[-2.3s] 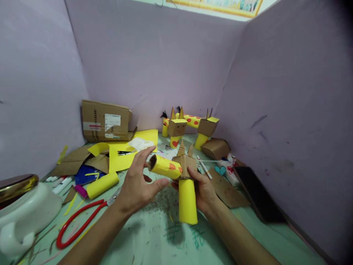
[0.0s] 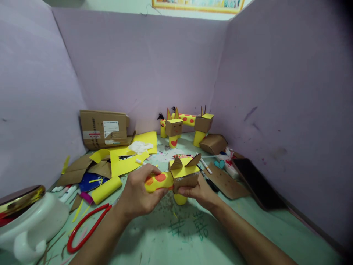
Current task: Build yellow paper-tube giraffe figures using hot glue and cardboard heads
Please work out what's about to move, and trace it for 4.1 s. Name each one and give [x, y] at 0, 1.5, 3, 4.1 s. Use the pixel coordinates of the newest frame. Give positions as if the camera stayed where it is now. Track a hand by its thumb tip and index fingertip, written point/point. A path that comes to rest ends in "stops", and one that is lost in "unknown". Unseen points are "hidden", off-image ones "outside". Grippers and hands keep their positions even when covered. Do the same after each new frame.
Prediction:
spotted yellow tube giraffe with blank cardboard head: [175, 179] [185, 166] [175, 173] [176, 173]
left hand: [165, 187]/[161, 178] [157, 170]/[155, 167] [156, 178]/[152, 163] [146, 169]/[151, 162]
right hand: [177, 191]/[175, 168] [190, 160]/[184, 159] [173, 181]/[182, 164] [176, 180]/[182, 164]

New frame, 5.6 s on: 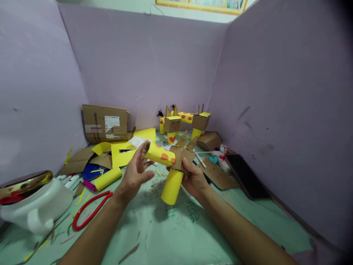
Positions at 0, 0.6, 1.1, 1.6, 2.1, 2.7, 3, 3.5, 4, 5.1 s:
spotted yellow tube giraffe with blank cardboard head: [175, 162] [168, 169] [170, 171] [172, 172] [177, 164] [172, 171] [171, 172] [171, 166] [171, 167] [167, 160]
left hand: [154, 171]/[150, 143] [148, 158]/[149, 158] [153, 162]/[154, 168] [153, 163]/[155, 169] [141, 155]/[146, 149] [160, 184]/[161, 168] [160, 183]/[163, 173] [158, 176]/[154, 153] [155, 176]/[156, 163] [152, 162]/[150, 157]
right hand: [182, 158]/[175, 153] [171, 177]/[175, 156] [167, 181]/[170, 169] [172, 181]/[174, 163] [177, 171]/[176, 158] [174, 175]/[173, 164] [172, 176]/[170, 164] [174, 176]/[174, 157] [172, 176]/[176, 152] [178, 165]/[179, 149]

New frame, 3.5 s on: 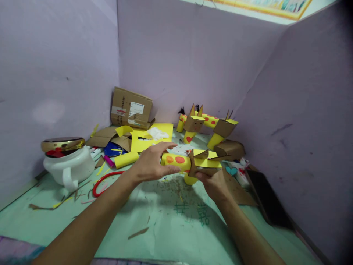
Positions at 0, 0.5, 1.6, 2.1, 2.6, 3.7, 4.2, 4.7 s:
spotted yellow tube giraffe with blank cardboard head: [193, 163] [191, 163] [188, 156] [194, 152] [196, 153] [192, 159] stops
plain yellow paper tube: [126, 159] [126, 159] [126, 159] [131, 156] [141, 141] [165, 164] stops
left hand: [181, 168]/[178, 146] [177, 168]/[176, 156] [176, 154]/[170, 149] [133, 151]/[134, 145] [145, 149]/[144, 138] [171, 167]/[170, 157] [170, 157]/[167, 148] [171, 157]/[167, 148]
right hand: [194, 173]/[195, 155] [191, 172]/[197, 151] [201, 163]/[201, 148] [198, 157]/[201, 151] [198, 160]/[203, 154] [193, 169]/[195, 161] [194, 168]/[195, 166] [194, 168]/[194, 166]

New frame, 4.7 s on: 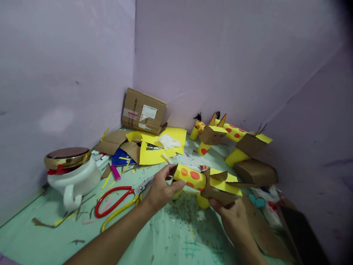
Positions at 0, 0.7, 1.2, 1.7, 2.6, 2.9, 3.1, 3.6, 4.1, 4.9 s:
spotted yellow tube giraffe with blank cardboard head: [210, 185] [211, 186] [211, 186] [215, 186] [209, 186] [209, 185] [208, 182] [206, 180] [206, 180] [210, 171]
plain yellow paper tube: [176, 189] [177, 186] [176, 186] [173, 186] [177, 187] [180, 188] [181, 188] [183, 191] [184, 193] [191, 195]
left hand: [185, 182]/[180, 166] [180, 196]/[183, 178] [180, 197]/[183, 180] [180, 198]/[181, 182] [177, 196]/[183, 178] [177, 198]/[182, 178] [178, 199]/[181, 181] [170, 202]/[179, 183] [176, 200]/[180, 184] [191, 202]/[187, 184]

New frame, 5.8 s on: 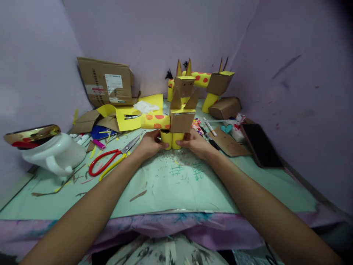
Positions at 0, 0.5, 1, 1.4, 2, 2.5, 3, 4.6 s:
plain yellow paper tube: [166, 139] [167, 140] [167, 137] [154, 136] stops
left hand: [169, 146]/[169, 138] [169, 147]/[169, 138] [169, 146]/[168, 137] [155, 143]/[155, 137] [156, 146]/[157, 136] stops
right hand: [173, 143]/[172, 129] [173, 145]/[173, 132] [174, 141]/[174, 130] [180, 143]/[181, 132] [183, 147]/[180, 133] [200, 141]/[191, 128] [208, 125]/[207, 121] [181, 133]/[184, 122]

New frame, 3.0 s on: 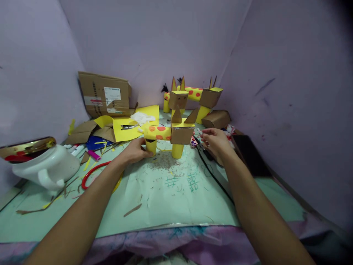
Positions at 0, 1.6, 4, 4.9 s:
spotted yellow tube giraffe with blank cardboard head: [174, 133] [174, 136] [155, 124] [155, 124]
plain yellow paper tube: [151, 146] [151, 146] hidden [159, 146]
colorful patterned hot glue gun: [194, 141] hidden [189, 114] [185, 147]
right hand: [201, 136]/[201, 132] [176, 145]/[179, 134] [185, 129]/[189, 130] [185, 157]/[179, 156]

